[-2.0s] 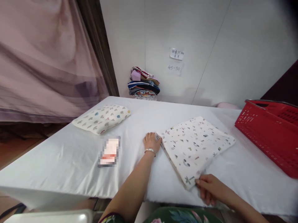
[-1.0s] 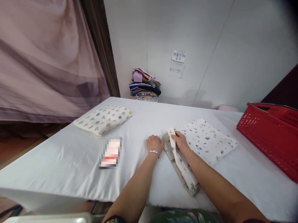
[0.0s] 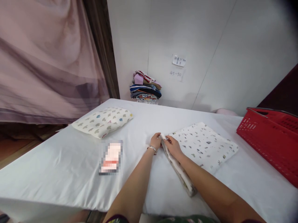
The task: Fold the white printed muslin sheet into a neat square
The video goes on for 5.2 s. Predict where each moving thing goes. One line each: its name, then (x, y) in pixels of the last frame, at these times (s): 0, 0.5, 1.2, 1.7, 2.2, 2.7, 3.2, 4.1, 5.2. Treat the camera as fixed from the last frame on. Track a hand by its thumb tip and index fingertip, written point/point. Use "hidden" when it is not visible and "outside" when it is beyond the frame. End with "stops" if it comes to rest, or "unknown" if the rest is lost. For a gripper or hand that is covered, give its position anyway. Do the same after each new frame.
white printed muslin sheet: (199, 151) (198, 151) (197, 152) (195, 151) (195, 150) (195, 151) (195, 151) (192, 148) (193, 149)
right hand: (165, 140)/(165, 138) (166, 141)/(162, 139) (174, 149)/(171, 142) (188, 129)/(184, 129) (185, 129)/(184, 131) (185, 129)/(182, 129) (194, 126)/(191, 126) (198, 125)/(196, 125) (194, 127)/(195, 124)

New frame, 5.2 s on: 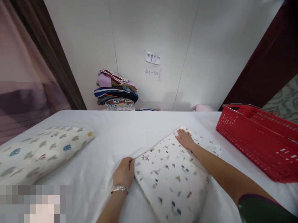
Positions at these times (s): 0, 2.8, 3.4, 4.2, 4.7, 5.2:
white printed muslin sheet: (178, 166) (169, 172) (173, 172) (180, 185) stops
left hand: (132, 160)/(133, 162) (124, 157)/(120, 159) (132, 197)/(121, 185) outside outside outside
right hand: (177, 135)/(178, 130) (219, 166)/(217, 159) (212, 158)/(211, 153) (175, 213)/(167, 191) (168, 220)/(160, 198) (162, 208)/(155, 186)

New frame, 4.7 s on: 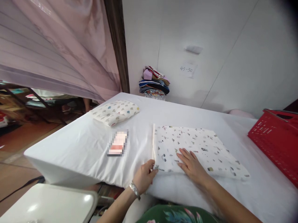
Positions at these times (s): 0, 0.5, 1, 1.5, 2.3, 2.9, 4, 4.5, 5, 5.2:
white printed muslin sheet: (192, 149) (193, 149) (193, 149) (185, 149) (181, 152) (179, 152) (184, 147) (186, 144) (188, 143) (189, 143)
left hand: (156, 171)/(156, 168) (155, 167)/(153, 162) (168, 136)/(164, 128) (168, 138)/(162, 130) unknown
right hand: (180, 164)/(177, 155) (178, 156)/(175, 146) (174, 145)/(172, 136) (188, 133)/(188, 127) (213, 131)/(209, 129) (209, 128)/(207, 129) (232, 152)/(230, 153) (230, 149)/(228, 150) (232, 157)/(228, 162) (230, 159)/(228, 162)

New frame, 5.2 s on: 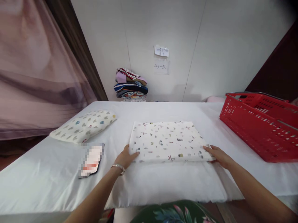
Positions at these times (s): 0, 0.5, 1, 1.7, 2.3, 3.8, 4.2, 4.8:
white printed muslin sheet: (168, 141) (166, 142) (167, 144) (168, 145) (167, 143) (163, 144) stops
left hand: (136, 151)/(129, 145) (132, 154)/(123, 146) (158, 172)/(157, 156) (128, 163)/(125, 164) (125, 161)/(123, 163) (134, 137)/(130, 138) unknown
right hand: (204, 146)/(203, 149) (202, 152)/(205, 142) (171, 173)/(167, 157) (158, 166)/(156, 153) (157, 167)/(156, 153) (195, 133)/(197, 134) (188, 124)/(192, 122) (188, 123)/(188, 122)

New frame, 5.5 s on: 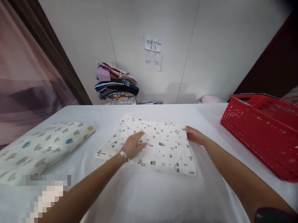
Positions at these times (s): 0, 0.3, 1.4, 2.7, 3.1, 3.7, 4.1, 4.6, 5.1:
left hand: (146, 142)/(145, 133) (176, 182)/(179, 160) (179, 144)/(179, 146) (179, 140)/(180, 146) (180, 138)/(180, 135) (178, 131)/(173, 125) (182, 128)/(180, 123) (181, 134)/(179, 128) (183, 158)/(180, 148)

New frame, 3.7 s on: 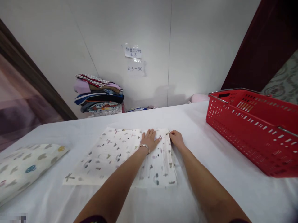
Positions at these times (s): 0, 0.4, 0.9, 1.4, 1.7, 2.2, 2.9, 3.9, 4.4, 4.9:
white printed muslin sheet: (129, 155) (129, 155) (129, 154) (128, 157) (128, 157) (129, 157) (132, 155) (136, 157) (136, 158) (133, 160)
left hand: (160, 138)/(156, 131) (165, 134)/(164, 128) (163, 141)/(162, 135) (163, 169)/(162, 157) (164, 172)/(162, 159) (140, 161)/(136, 150) (138, 133)/(138, 128) (135, 139)/(132, 133) (107, 141)/(104, 138) (90, 157)/(84, 159)
right hand: (170, 134)/(169, 136) (170, 133)/(169, 135) (170, 137)/(169, 138) (172, 167)/(170, 168) (174, 176)/(172, 177) (160, 158)/(159, 147) (168, 132)/(167, 128) (151, 144)/(153, 136) (148, 148)/(150, 139) (170, 162)/(177, 152)

